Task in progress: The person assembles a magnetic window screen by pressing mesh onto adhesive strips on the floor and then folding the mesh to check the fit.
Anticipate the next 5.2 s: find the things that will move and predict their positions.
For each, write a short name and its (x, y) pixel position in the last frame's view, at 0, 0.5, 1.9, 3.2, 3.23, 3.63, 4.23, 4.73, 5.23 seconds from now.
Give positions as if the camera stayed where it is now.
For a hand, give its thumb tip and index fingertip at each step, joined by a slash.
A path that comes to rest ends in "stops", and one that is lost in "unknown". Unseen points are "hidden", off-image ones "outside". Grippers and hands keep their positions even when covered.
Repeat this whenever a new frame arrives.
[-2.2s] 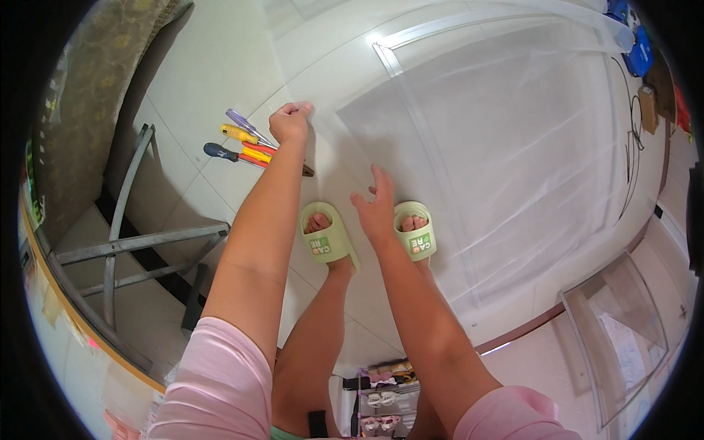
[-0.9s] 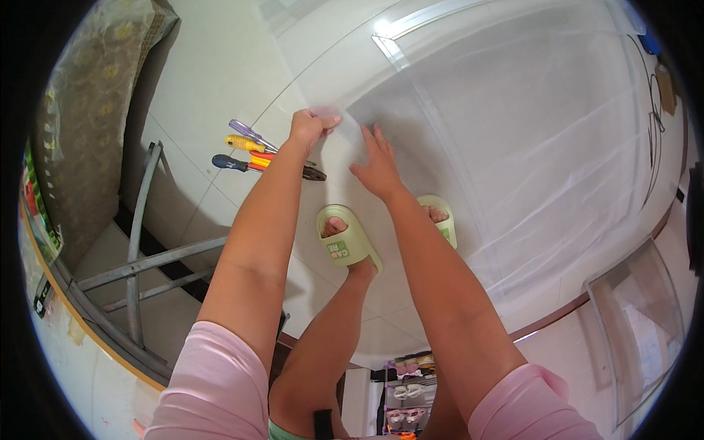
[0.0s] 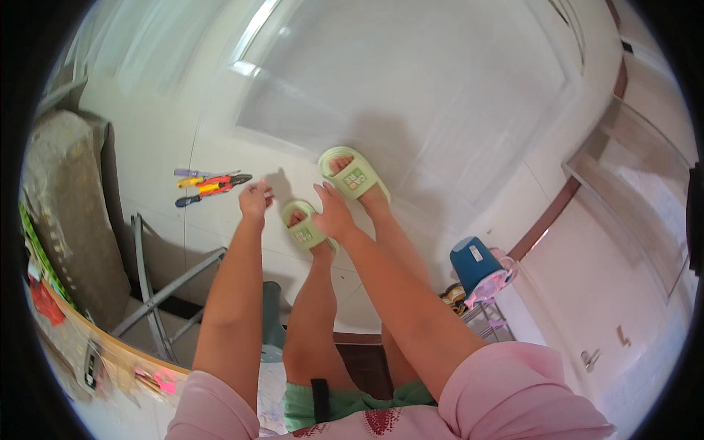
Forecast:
white translucent mesh sheet: (385, 93) (408, 119) (465, 140) (468, 143) (469, 143) (468, 142) (468, 144) (466, 141) (467, 138)
left hand: (263, 177)/(265, 184) (330, 216)/(329, 214) (414, 213)/(433, 204) (417, 207)/(433, 208) (417, 207)/(433, 208) (415, 208)/(432, 196) (412, 211)/(433, 203) (413, 204)/(430, 200) (418, 211)/(435, 205)
right hand: (316, 215)/(319, 186) (387, 251)/(388, 244) (454, 225)/(453, 227) (457, 226)/(463, 225) (457, 226)/(464, 225) (458, 228)/(464, 227) (459, 224)/(464, 225) (459, 222)/(461, 222) (481, 224)/(485, 224)

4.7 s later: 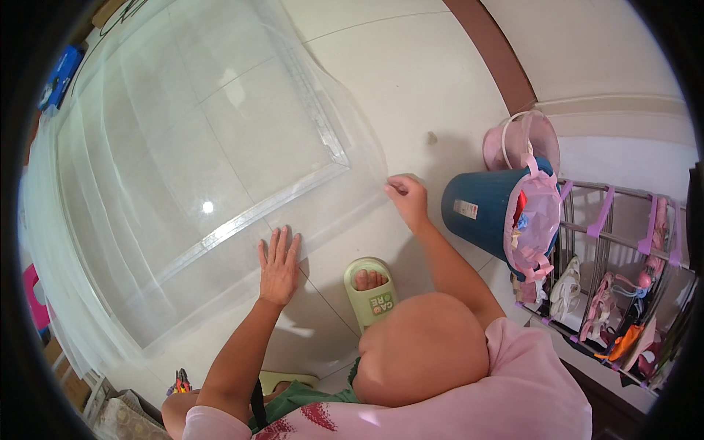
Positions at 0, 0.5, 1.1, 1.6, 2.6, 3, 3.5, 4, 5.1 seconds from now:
white translucent mesh sheet: (192, 159) (200, 149) (243, 131) (192, 167) (185, 181) (153, 191) (111, 186) (110, 248) (99, 261)
small gray scrap of debris: (431, 139) (444, 139) (584, 256) hidden hidden hidden hidden hidden hidden
left hand: (294, 263)/(299, 234) (305, 263)/(306, 233) (443, 240)/(458, 234) (297, 271)/(300, 258) (286, 271)/(300, 240) (288, 267)/(301, 241) (281, 268)/(288, 248) (209, 322)/(199, 297) unknown
right hand: (392, 187)/(396, 182) (426, 145)/(429, 137) (563, 241)/(573, 232) (386, 183)/(389, 169) (389, 174)/(398, 172) (394, 175)/(398, 172) (279, 262)/(275, 248) (272, 263)/(271, 248) (212, 298)/(204, 275)

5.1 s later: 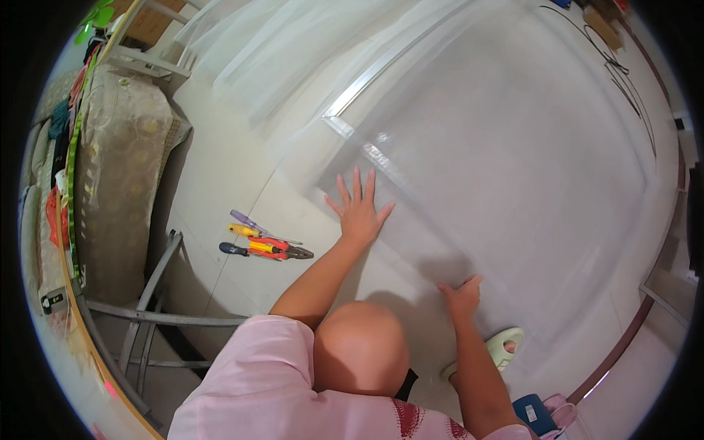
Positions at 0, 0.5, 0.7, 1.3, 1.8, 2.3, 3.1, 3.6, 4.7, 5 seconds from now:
white translucent mesh sheet: (484, 165) (454, 147) (441, 140) (477, 134) (495, 138) (517, 153) (443, 136) (439, 136) (433, 131) (432, 131)
right hand: (446, 288)/(471, 281) (391, 252)/(391, 226) (377, 243)/(379, 211) (370, 237)/(375, 199) (367, 233)/(371, 192) (375, 223)/(371, 189) (373, 238)/(379, 193) stops

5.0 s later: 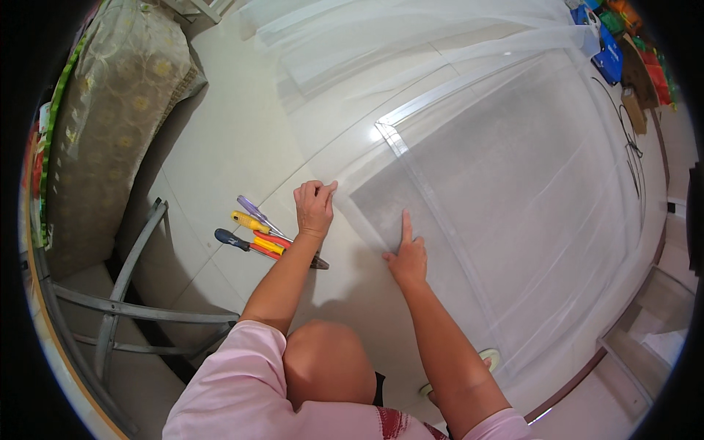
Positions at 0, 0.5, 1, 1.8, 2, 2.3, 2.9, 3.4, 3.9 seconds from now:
white translucent mesh sheet: (495, 181) (493, 189) (495, 194) (500, 188) (495, 190) (507, 212) (515, 228) (524, 200) (527, 218)
left hand: (330, 194)/(335, 185) (324, 193)/(330, 185) (323, 193)/(330, 183) (329, 193)/(333, 186) (325, 194)/(329, 188) (326, 187)/(328, 184) (311, 176)/(313, 173) (306, 175)/(306, 173) (316, 179)/(316, 178)
right hand: (390, 257)/(410, 214) (389, 256)/(407, 213) (388, 255)/(407, 212) (391, 256)/(410, 212) (387, 256)/(406, 212) (392, 252)/(409, 213) (418, 301)/(421, 307) (432, 321)/(426, 334) (434, 331)/(430, 336)

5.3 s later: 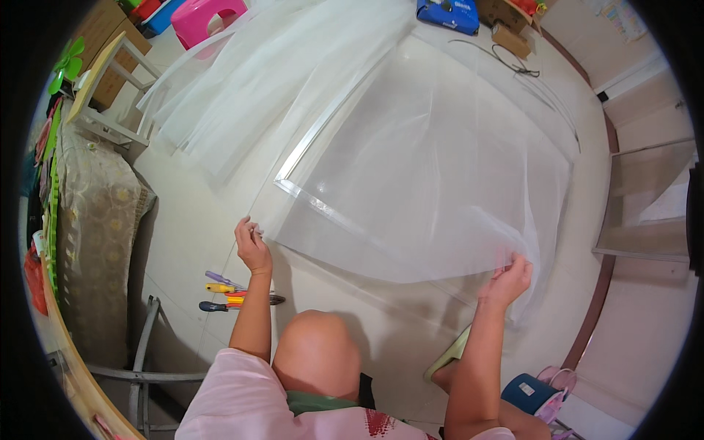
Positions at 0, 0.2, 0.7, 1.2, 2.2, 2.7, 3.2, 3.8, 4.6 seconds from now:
white translucent mesh sheet: (407, 165) (393, 134) (355, 75) (367, 104) hidden hidden hidden hidden hidden
left hand: (255, 233)/(255, 226) (274, 232)/(273, 225) (331, 256)/(334, 251) (333, 303)/(333, 301) unknown
right hand: (515, 255)/(513, 261) (568, 209)/(565, 207) (297, 158)/(290, 145) (459, 116)/(455, 118) unknown

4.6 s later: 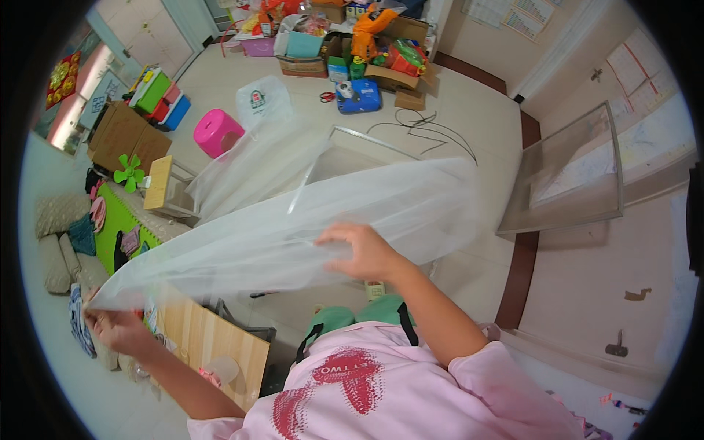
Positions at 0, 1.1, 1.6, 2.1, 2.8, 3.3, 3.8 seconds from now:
white translucent mesh sheet: (319, 220) (332, 215) (241, 190) (202, 160) (353, 250) (286, 102) (309, 34)
left hand: (96, 306)/(92, 296) (113, 314)/(114, 313) (72, 241)/(73, 235) unknown
right hand: (336, 259)/(328, 244) (490, 150)/(486, 146) (489, 44)/(490, 49) (590, 71)/(583, 65) (523, 244)/(522, 246) outside (627, 42)/(623, 35)

